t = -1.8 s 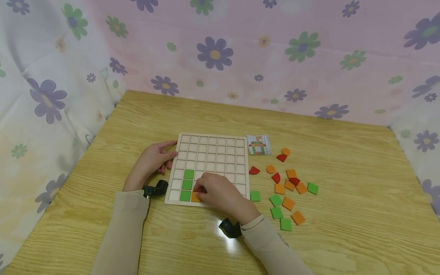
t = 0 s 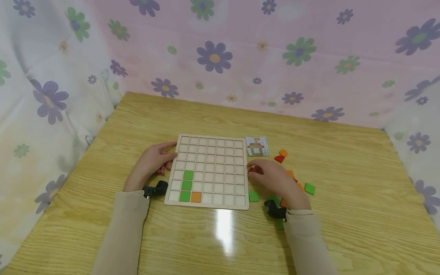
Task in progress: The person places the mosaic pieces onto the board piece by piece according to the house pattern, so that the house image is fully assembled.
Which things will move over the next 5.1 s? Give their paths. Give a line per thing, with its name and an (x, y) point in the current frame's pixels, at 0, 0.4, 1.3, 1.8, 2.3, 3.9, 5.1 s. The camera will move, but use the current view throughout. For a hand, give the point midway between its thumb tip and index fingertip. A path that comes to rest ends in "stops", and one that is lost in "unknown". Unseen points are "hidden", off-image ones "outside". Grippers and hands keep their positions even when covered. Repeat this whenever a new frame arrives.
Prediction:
orange square tile: (290, 174) (290, 174) (290, 174) (287, 173) (288, 175) (252, 172) (214, 188)
right hand: (252, 172) (271, 168) (291, 174) (290, 174) (291, 176) (254, 172) (216, 189)

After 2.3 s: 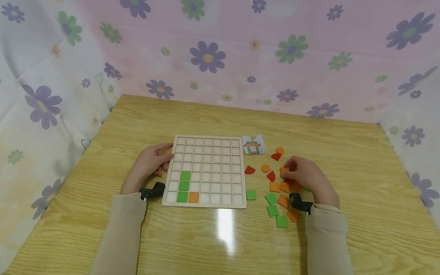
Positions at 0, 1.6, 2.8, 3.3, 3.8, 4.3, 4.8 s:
orange square tile: (285, 172) (248, 171) (211, 188) (207, 194) (205, 196) stops
right hand: (287, 173) (251, 170) (213, 189) (208, 193) (206, 197) stops

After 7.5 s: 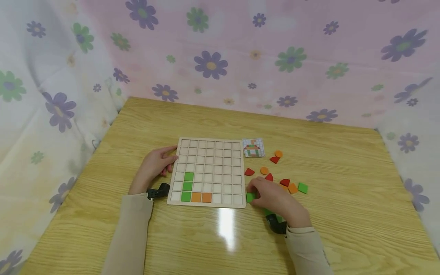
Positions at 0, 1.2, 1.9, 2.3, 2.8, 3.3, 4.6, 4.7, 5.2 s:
green square tile: (251, 198) (233, 186) (221, 191) (217, 195) stops
right hand: (254, 200) (233, 188) (225, 193) (220, 193) (220, 198) (221, 200) (224, 193) (226, 194) (243, 193)

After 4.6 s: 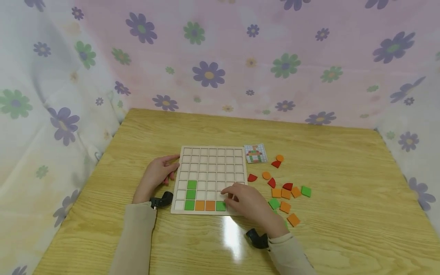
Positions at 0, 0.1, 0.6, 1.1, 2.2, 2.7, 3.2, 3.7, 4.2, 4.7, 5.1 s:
green square tile: (274, 204) (274, 204) hidden hidden (275, 205) (275, 204) (265, 198) (253, 190) (239, 194) (230, 194) (224, 193)
right hand: (227, 199) (229, 200) (246, 199) (267, 197) (278, 208) (278, 207) (268, 201) (255, 192) (241, 195) (234, 195) (227, 193)

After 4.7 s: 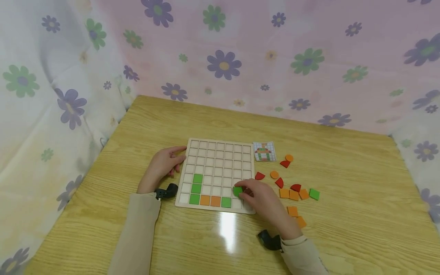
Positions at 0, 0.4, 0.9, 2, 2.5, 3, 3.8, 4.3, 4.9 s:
green square tile: (237, 191) (231, 190) (227, 191) stops
right hand: (240, 193) (234, 190) (231, 192) (228, 196) (232, 193) (255, 187) (293, 186) (311, 187) (317, 194)

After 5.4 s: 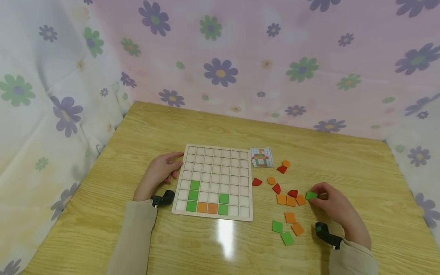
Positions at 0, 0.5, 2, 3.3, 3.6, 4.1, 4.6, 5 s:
green square tile: (311, 196) (303, 186) (235, 187) (224, 188) stops
right hand: (314, 195) (306, 184) (238, 185) (228, 188) (229, 187) (228, 189) (228, 188) (232, 190)

